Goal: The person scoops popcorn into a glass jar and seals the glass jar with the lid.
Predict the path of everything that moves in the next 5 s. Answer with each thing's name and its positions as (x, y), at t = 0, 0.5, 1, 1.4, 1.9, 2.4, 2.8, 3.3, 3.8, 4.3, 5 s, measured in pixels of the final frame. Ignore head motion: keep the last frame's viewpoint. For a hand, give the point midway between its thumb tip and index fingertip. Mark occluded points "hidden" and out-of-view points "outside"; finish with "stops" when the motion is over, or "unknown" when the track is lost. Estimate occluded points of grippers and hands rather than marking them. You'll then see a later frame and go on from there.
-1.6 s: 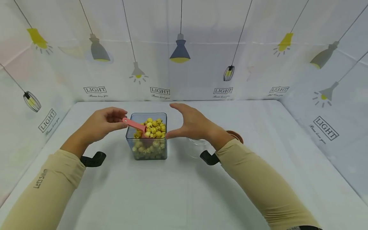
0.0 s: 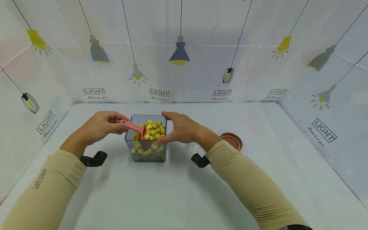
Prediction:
pink plastic scoop: (141, 130) (143, 130) (143, 130) (142, 129) (140, 128) (138, 128) (136, 127) (135, 127) (135, 127) (134, 126) (135, 122)
left hand: (134, 124) (136, 123) (140, 122) (137, 121) (133, 121) (130, 122) (127, 121) (126, 121) (126, 122) (124, 120) (123, 117)

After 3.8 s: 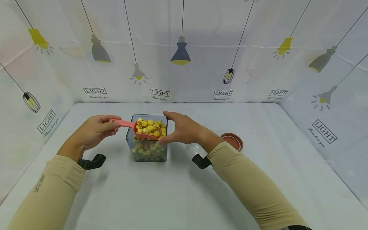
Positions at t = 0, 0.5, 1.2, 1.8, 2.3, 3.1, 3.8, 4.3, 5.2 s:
pink plastic scoop: (136, 127) (136, 126) (136, 122) (143, 117) (153, 115) (165, 115) (174, 117) (177, 120) (180, 122)
left hand: (127, 121) (125, 120) (125, 116) (131, 112) (141, 110) (153, 109) (161, 110) (166, 112) (168, 113)
right hand: (165, 126) (168, 126) (194, 125) (210, 134) (210, 138) stops

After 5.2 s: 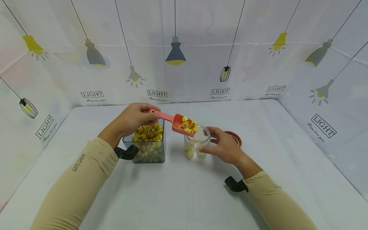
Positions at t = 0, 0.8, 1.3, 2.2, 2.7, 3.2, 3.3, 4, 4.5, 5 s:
pink plastic scoop: (176, 122) (175, 121) (167, 118) (143, 118) (125, 116) (119, 115) (119, 114) (125, 113) (129, 116) (134, 121)
left hand: (164, 114) (164, 113) (155, 111) (130, 112) (112, 110) (108, 107) (109, 106) (122, 105) (129, 107) (134, 112)
right hand: (206, 138) (206, 138) (208, 135) (199, 126) (179, 123) (166, 125) (165, 125) (161, 126) stops

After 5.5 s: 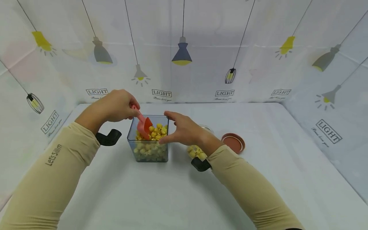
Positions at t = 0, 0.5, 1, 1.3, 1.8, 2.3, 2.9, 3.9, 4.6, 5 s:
left hand: (146, 114) (140, 117) (137, 118) (137, 118) (139, 118) (140, 118) (134, 118) (134, 119) (130, 117) (128, 116)

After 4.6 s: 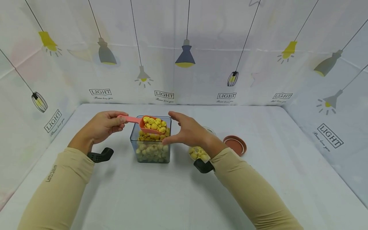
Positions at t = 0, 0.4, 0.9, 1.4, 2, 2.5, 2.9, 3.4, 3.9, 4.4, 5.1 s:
pink plastic scoop: (143, 123) (142, 121) (144, 117) (155, 113) (171, 115) (179, 120) (183, 123) (184, 125) (187, 124) stops
left hand: (133, 117) (131, 116) (133, 112) (143, 108) (158, 110) (167, 114) (171, 116) (175, 117) (179, 115) stops
right hand: (170, 126) (175, 125) (195, 123) (210, 132) (211, 137) stops

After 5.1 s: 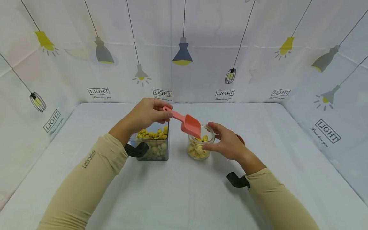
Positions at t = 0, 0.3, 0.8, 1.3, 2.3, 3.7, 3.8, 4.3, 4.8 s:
pink plastic scoop: (185, 122) (181, 119) (163, 115) (142, 115) (133, 120) (141, 126) (142, 126) (143, 132) (148, 131)
left hand: (177, 112) (171, 110) (149, 106) (129, 106) (124, 108) (143, 116) (143, 116) (139, 121) (141, 121)
right hand: (209, 134) (209, 133) (209, 129) (191, 125) (169, 123) (167, 126) stops

